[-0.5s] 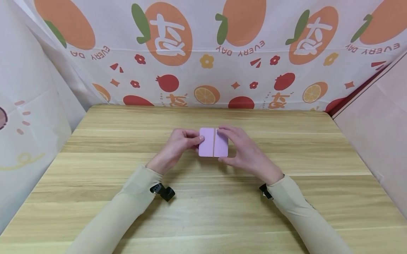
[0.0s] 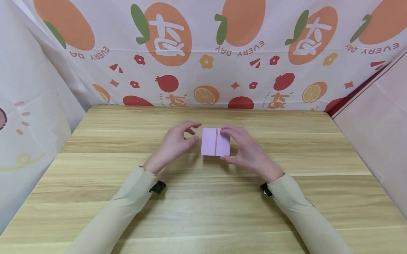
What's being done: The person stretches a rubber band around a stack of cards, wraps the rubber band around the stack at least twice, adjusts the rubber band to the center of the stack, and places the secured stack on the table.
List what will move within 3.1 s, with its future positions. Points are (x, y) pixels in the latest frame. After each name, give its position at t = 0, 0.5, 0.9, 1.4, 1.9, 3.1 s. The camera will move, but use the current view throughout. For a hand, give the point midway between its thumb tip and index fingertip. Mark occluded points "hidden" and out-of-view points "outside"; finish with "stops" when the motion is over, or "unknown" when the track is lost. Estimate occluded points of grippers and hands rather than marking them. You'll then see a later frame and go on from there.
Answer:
pink card stack with rubber band: (216, 142) (215, 142) (215, 141) (214, 144) (215, 147) (214, 151)
left hand: (191, 133) (198, 144) (197, 144) (196, 148) (199, 151) (195, 154)

